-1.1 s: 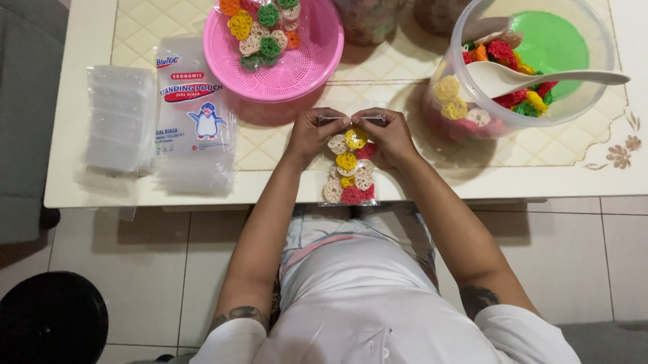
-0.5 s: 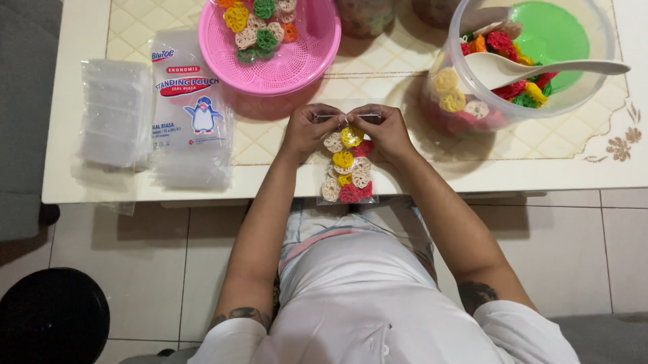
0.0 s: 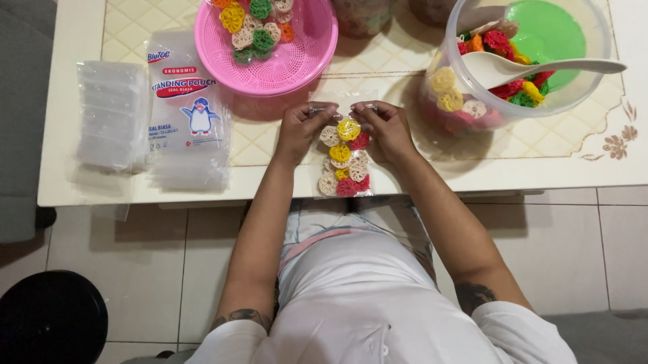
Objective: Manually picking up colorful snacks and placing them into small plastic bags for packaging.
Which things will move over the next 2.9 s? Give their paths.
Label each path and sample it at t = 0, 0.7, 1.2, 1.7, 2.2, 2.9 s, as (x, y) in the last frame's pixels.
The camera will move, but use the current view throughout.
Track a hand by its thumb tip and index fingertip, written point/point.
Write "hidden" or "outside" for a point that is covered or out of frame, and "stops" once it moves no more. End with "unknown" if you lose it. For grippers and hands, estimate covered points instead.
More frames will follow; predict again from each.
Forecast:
left hand: (334, 108)/(334, 107) (327, 103)/(334, 106) (319, 99)/(333, 105) (333, 107)/(334, 105) (325, 101)/(335, 103) (335, 114)/(336, 107)

